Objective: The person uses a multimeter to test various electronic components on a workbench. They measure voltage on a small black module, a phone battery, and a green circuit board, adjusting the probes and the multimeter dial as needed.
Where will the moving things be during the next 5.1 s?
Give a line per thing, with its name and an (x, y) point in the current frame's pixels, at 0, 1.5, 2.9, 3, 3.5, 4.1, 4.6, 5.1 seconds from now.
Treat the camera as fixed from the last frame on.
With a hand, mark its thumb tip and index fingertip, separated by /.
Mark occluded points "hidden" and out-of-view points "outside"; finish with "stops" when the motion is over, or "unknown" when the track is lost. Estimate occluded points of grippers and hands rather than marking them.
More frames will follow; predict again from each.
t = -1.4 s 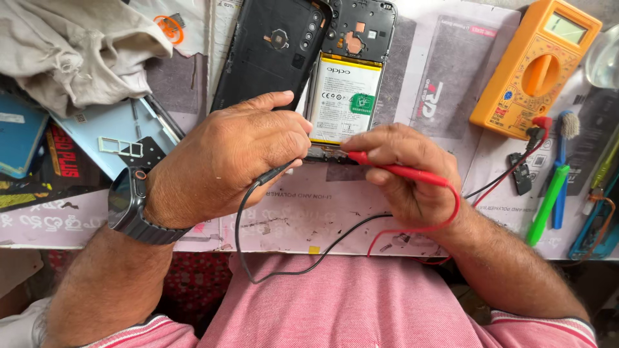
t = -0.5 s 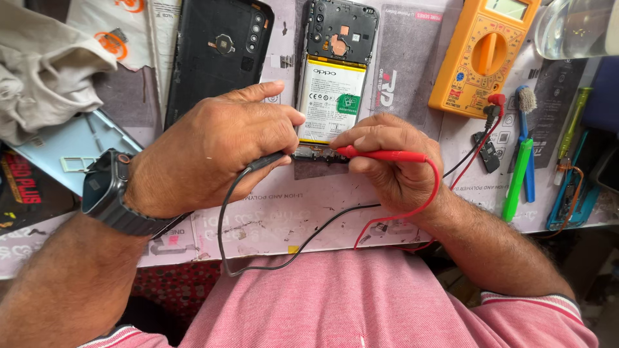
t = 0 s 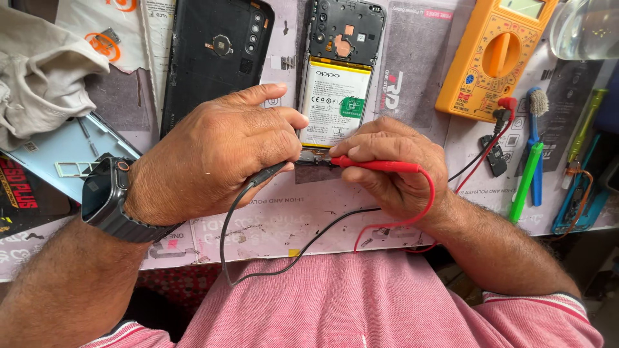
red multimeter probe: (375, 165) (360, 173) (366, 170) (370, 171) (373, 172) (434, 210) (373, 198) (372, 191)
right hand: (343, 176)/(356, 152) (331, 177)/(340, 159) (337, 171)/(347, 158) (339, 170)/(350, 157) (343, 174)/(354, 160) (390, 203)/(407, 183) (362, 196)/(369, 184) (361, 190)/(365, 176)

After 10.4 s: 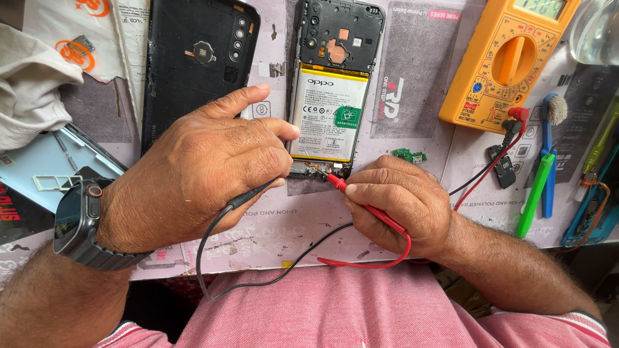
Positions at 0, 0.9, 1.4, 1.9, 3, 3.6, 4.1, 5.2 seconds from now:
red multimeter probe: (364, 201) (363, 201) (359, 200) (383, 221) (447, 190) (440, 203) (441, 202) (445, 207)
black multimeter probe: hidden (253, 192) (257, 189) (262, 186) (319, 313) (365, 252) (368, 241) (357, 246)
small green circuit board: (408, 156) (408, 156) (408, 156) (408, 156) (406, 155) (395, 183) (396, 189) (395, 198)
right hand: (349, 202)/(352, 187) (348, 203)/(351, 187) (346, 201)/(349, 187) (368, 215)/(372, 212) (440, 199)/(437, 196) (427, 207)/(431, 210) (420, 212)/(429, 211) (414, 208)/(433, 213)

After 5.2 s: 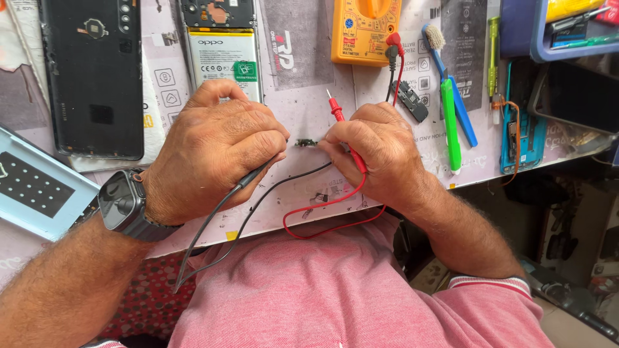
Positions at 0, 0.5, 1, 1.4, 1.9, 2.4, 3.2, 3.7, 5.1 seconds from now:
red multimeter probe: (345, 132) (348, 131) (330, 134) (357, 155) (354, 164) (350, 165) (346, 165) stops
black multimeter probe: (257, 171) (258, 167) (277, 169) (274, 170) (274, 168) (273, 167) (273, 169) (274, 169) (271, 176)
left hand: (281, 153)/(283, 148) (280, 148)/(282, 142) (294, 159)/(296, 150) (294, 157)/(294, 147) (296, 156)/(296, 146) (296, 154)/(295, 147) (294, 157)/(295, 145) (295, 156)/(296, 145) (285, 157)/(293, 149)
right hand: (323, 145)/(333, 137) (325, 145)/(334, 136) (314, 148)/(317, 139) (350, 159)/(344, 141) (342, 162)/(345, 154) (339, 164)/(340, 155) (334, 166)/(335, 155) stops

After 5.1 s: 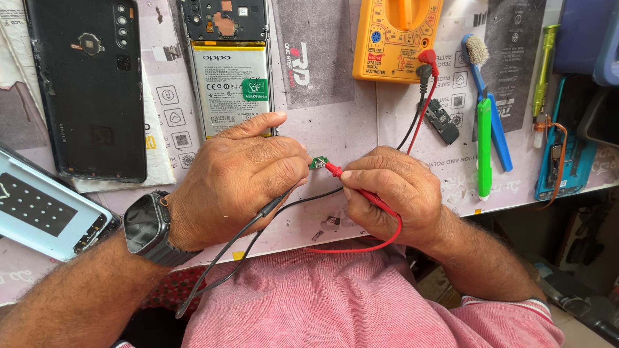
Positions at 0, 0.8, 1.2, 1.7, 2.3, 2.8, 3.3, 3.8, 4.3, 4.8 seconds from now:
red multimeter probe: (360, 189) (362, 190) (361, 188) (361, 188) (361, 189) (345, 155) (337, 165) (347, 161) (349, 161) (377, 198)
black multimeter probe: (279, 199) (276, 200) (275, 200) (275, 200) (276, 199) (246, 184) (269, 195) (277, 198) (276, 214) (275, 211)
right hand: (347, 184)/(349, 177) (351, 185)/(351, 177) (352, 184)/(351, 177) (352, 184)/(351, 177) (350, 182)/(351, 176) (299, 194)/(336, 163) (327, 180)/(326, 166) (330, 172)/(336, 165) (335, 171)/(337, 161) (354, 209)/(360, 177)

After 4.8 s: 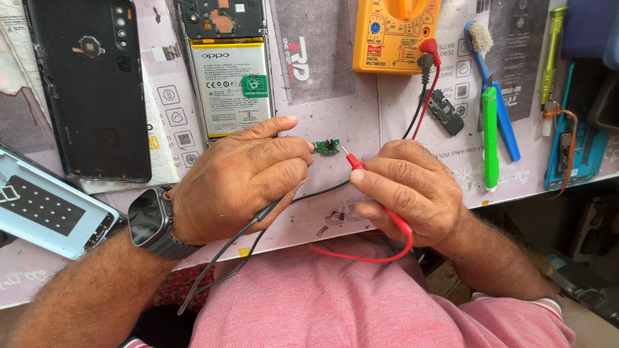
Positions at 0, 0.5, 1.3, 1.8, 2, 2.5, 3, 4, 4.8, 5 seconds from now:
red multimeter probe: (376, 189) (368, 200) (365, 188) (361, 185) (360, 184) (358, 183) (357, 184) (360, 180) (385, 209) (477, 253)
black multimeter probe: (273, 204) (275, 203) (274, 204) (276, 206) (275, 207) (275, 207) (275, 207) (274, 204) (279, 242) (305, 312)
small green circuit board: (327, 147) (327, 147) (327, 147) (327, 147) (327, 147) (327, 147) (327, 147) (327, 147) (349, 202) (352, 266)
left hand: (301, 177)/(301, 171) (304, 177)/(302, 170) (302, 183)/(296, 176) (298, 188)/(294, 179) (299, 189)/(296, 179) (298, 192)/(295, 179) (298, 191)/(297, 177) (299, 185)/(298, 175) (315, 218)/(312, 222) (338, 296)/(334, 314)
right hand: (353, 201)/(358, 169) (359, 191)/(348, 189) (356, 179)/(346, 175) (348, 177)/(346, 172) (347, 178)/(343, 171) (345, 178)/(341, 172) (344, 178)/(341, 172) (347, 173)/(345, 169) (353, 221)/(361, 213) (406, 257)/(447, 254)

